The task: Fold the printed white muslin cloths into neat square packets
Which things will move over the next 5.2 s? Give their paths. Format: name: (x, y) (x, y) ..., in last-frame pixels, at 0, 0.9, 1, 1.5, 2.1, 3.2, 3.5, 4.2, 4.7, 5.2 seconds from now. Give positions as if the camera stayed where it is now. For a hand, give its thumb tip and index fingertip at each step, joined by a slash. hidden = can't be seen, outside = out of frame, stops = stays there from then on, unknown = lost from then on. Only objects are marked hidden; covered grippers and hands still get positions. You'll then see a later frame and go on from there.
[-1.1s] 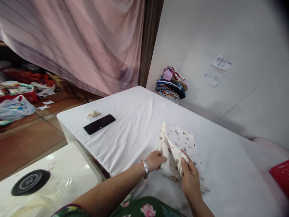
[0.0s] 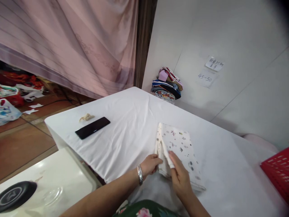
folded white printed muslin cloth: (177, 152) (176, 152) (175, 150) (174, 150) (172, 146) (178, 142) stops
left hand: (162, 161)/(160, 163) (162, 164)/(158, 165) (163, 158)/(159, 163) (162, 147)/(157, 149) (164, 128)/(161, 121) (164, 148)/(160, 138) (168, 152)/(168, 144) (174, 156)/(174, 157) (174, 161)/(175, 156) (175, 157)/(175, 157)
right hand: (172, 169)/(169, 155) (188, 153)/(190, 145) (188, 151)/(190, 144) (187, 139)/(189, 134) (188, 130)/(189, 125) (196, 164)/(198, 155) (197, 166)/(194, 159) (195, 166)/(189, 163) stops

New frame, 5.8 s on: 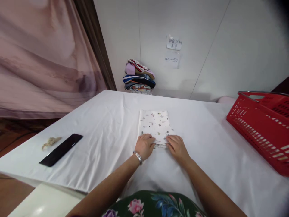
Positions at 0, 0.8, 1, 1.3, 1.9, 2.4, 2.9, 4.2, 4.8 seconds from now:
left hand: (154, 144)/(156, 141) (153, 143)/(155, 143) (153, 143)/(155, 143) (154, 144)/(155, 145) (154, 144)/(155, 146) (150, 138)/(150, 132) (157, 137)/(157, 129) unknown
right hand: (168, 144)/(165, 139) (167, 145)/(163, 142) (167, 145)/(163, 142) (169, 144)/(164, 143) (168, 145)/(163, 143) (168, 146)/(163, 145) (172, 121)/(169, 120) (166, 112)/(167, 110) (166, 118)/(168, 115)

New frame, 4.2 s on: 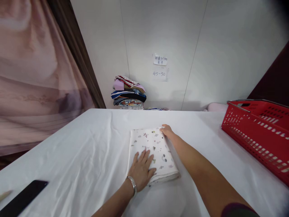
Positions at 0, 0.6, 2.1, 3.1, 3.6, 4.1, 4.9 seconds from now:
right hand: (161, 130)/(162, 126) (161, 138)/(163, 132) (136, 151)/(136, 141) (131, 165)/(134, 156) (139, 162)/(137, 154) (138, 167)/(134, 155) (136, 166)/(137, 158)

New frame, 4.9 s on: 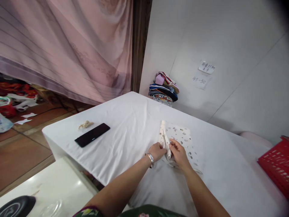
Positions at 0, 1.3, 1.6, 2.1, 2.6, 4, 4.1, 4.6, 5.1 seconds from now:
right hand: (170, 144)/(169, 140) (170, 159)/(166, 150) (167, 162)/(166, 149) (172, 155)/(171, 146) (174, 154)/(173, 145) (177, 149)/(174, 149) (177, 148)/(174, 148) (166, 158)/(162, 154) (193, 158)/(192, 153)

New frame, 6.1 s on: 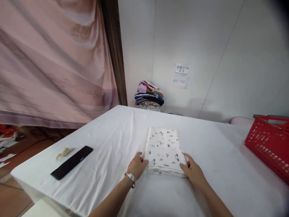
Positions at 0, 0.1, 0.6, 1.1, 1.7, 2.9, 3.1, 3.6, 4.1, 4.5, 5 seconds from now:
folded white printed muslin cloth: (164, 149) (164, 150) (174, 159) (180, 163) (181, 161) (179, 161) stops
left hand: (146, 160)/(142, 154) (146, 161)/(143, 153) (167, 186)/(161, 171) (148, 150)/(147, 142) (152, 147)/(153, 141) (153, 144)/(155, 142) (153, 144)/(155, 142) (153, 143)/(155, 143) (152, 143)/(154, 143) (151, 143)/(154, 143) (151, 143)/(151, 142)
right hand: (182, 163)/(183, 154) (183, 163)/(184, 154) (199, 159)/(201, 152) (205, 160)/(209, 155) (204, 160)/(208, 156) (172, 163)/(169, 159) (173, 162)/(169, 157) (173, 166)/(165, 157) (172, 168)/(163, 162) (175, 171)/(168, 166) (173, 177)/(173, 174)

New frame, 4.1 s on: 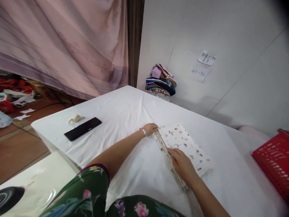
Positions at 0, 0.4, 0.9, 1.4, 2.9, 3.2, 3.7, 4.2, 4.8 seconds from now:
left hand: (157, 129)/(159, 130) (157, 129)/(159, 130) (157, 130)/(157, 129) (157, 130)/(154, 131) (156, 133)/(157, 131) (156, 132)/(157, 131) (156, 131)/(156, 131) (152, 133)/(153, 132) (151, 133)/(154, 129)
right hand: (175, 157)/(167, 149) (177, 161)/(170, 154) (174, 165)/(173, 162) (179, 171)/(173, 162) (178, 169)/(174, 160) (176, 168)/(174, 163) (178, 167)/(176, 166) (174, 170)/(173, 167) (183, 173)/(177, 165)

